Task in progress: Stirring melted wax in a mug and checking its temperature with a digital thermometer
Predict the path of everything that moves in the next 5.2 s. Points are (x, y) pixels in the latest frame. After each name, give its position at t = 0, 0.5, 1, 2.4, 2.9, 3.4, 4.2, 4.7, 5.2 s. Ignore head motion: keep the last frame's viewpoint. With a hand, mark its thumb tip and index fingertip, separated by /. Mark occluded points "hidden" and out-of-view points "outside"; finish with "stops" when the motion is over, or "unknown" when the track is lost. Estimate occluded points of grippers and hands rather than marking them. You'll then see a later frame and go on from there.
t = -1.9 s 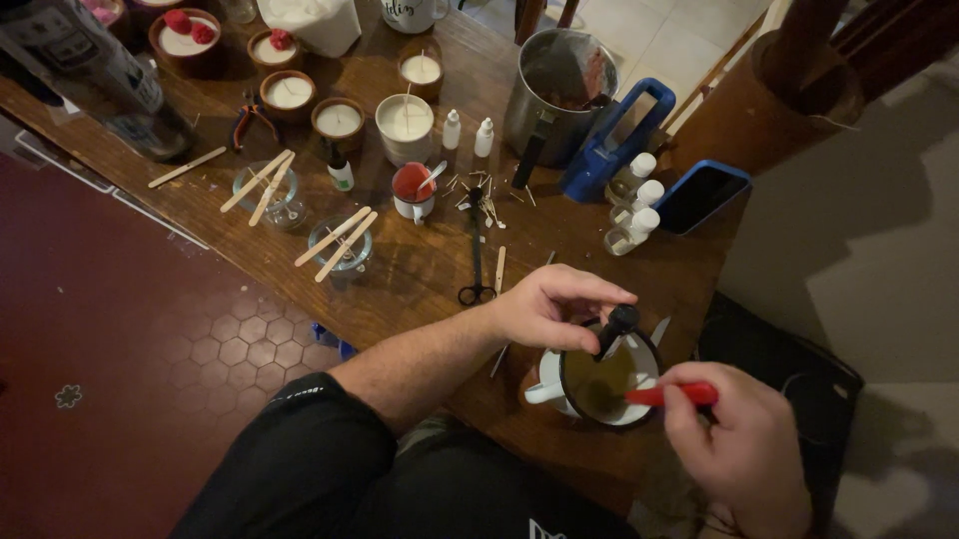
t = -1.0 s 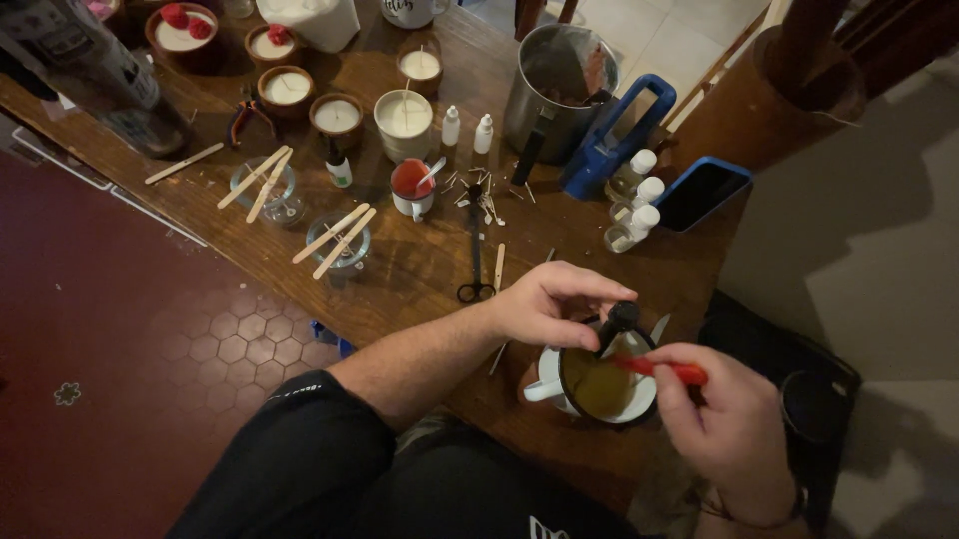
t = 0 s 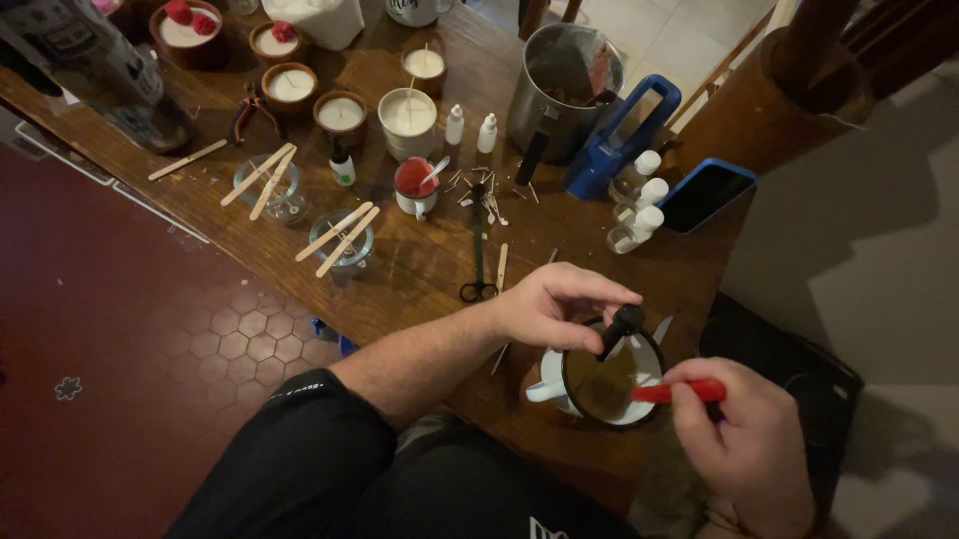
red-handled spoon: (659, 394) (640, 390) (649, 374) (643, 390) (635, 384) (647, 372) (633, 377) (658, 373) (660, 380)
right hand: (682, 386)/(669, 384) (665, 385)/(647, 379) (667, 375)/(656, 365) (667, 387)/(655, 377) (655, 389)/(634, 375) (660, 382)/(655, 359) (646, 389)/(633, 373) (674, 371)/(671, 364) (675, 381)/(664, 371)

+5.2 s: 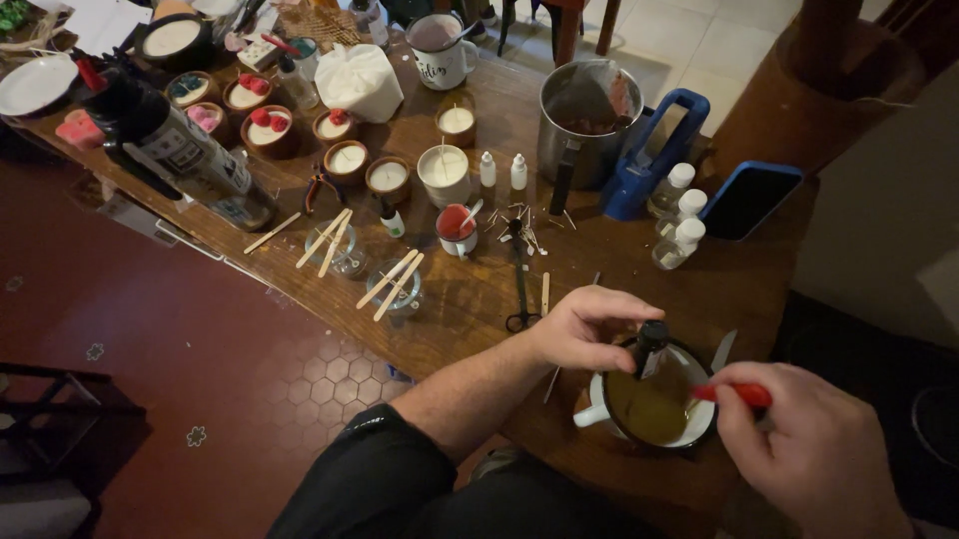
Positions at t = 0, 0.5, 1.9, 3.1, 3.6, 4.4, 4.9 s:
red-handled spoon: (709, 392) (705, 399) (682, 402) (712, 399) (707, 396) (678, 399) (685, 394)
right hand: (725, 392)/(712, 383) (725, 396)/(718, 390) (701, 402)/(688, 396) (732, 387)/(723, 384) (729, 387)/(716, 385) (699, 399)/(679, 392) (702, 396)/(682, 389)

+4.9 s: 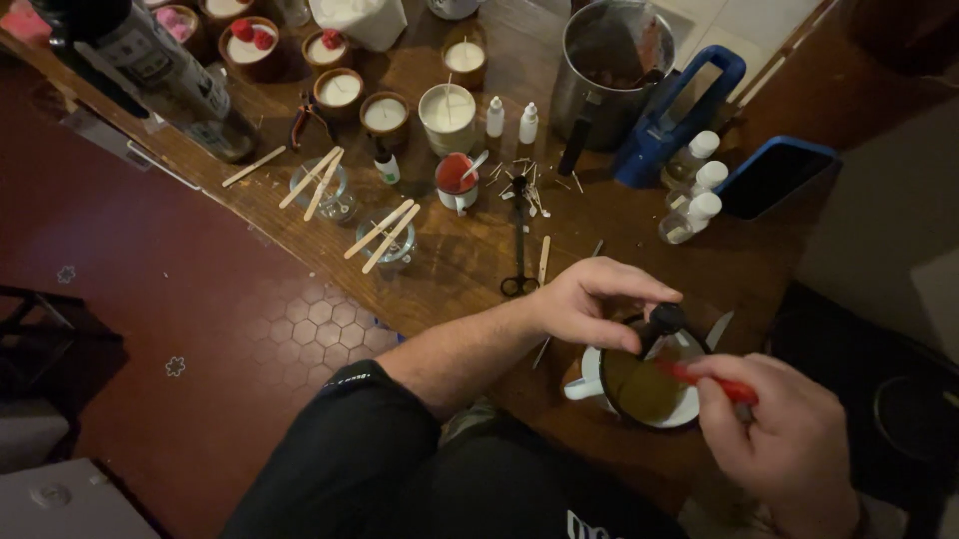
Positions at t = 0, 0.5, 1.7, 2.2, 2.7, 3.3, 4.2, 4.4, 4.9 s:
red-handled spoon: (691, 376) (695, 377) (703, 387) (719, 383) (732, 384) (718, 374) (678, 390) (687, 387) (686, 384)
digital probe thermometer: (656, 334) (654, 333) (656, 331) (650, 336) (662, 340) (670, 326) (667, 302) stops
left hand: (633, 352)/(673, 299) (634, 353)/(674, 298) (633, 349)/(674, 297) (633, 358)/(669, 302) (652, 359)/(690, 304) (664, 335)/(700, 286) (659, 302)/(684, 248) (658, 301)/(683, 245) (652, 308)/(683, 253)
right hand: (709, 380)/(688, 371) (712, 382)/(688, 374) (724, 383)/(708, 380) (727, 373)/(723, 374) (749, 377)/(733, 375) (739, 375)/(723, 370) (747, 392)/(731, 399) (853, 410)/(754, 371) (755, 201)/(805, 216)

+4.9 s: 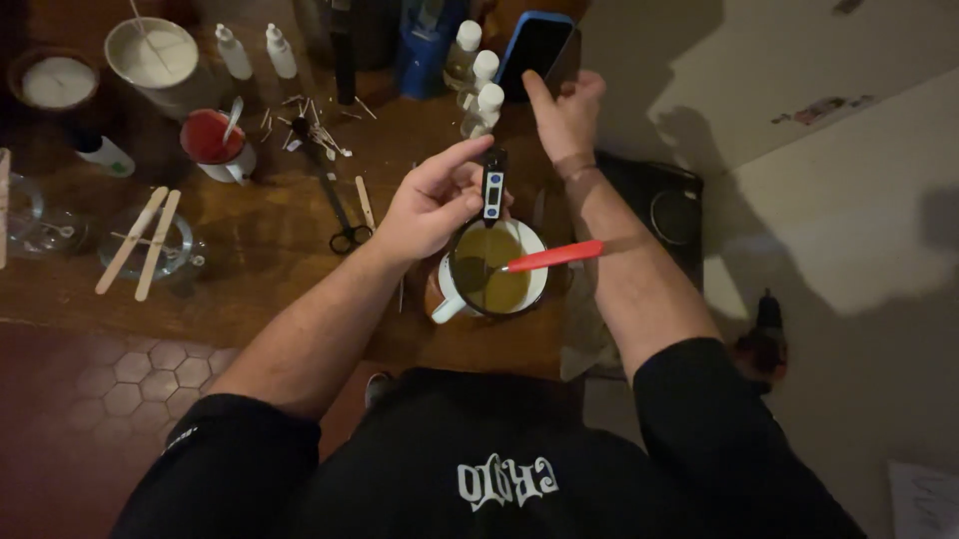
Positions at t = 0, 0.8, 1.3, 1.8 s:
right hand: (531, 75)/(571, 78) (517, 131)/(552, 119) (561, 128)/(589, 117) (648, 232)/(657, 226)

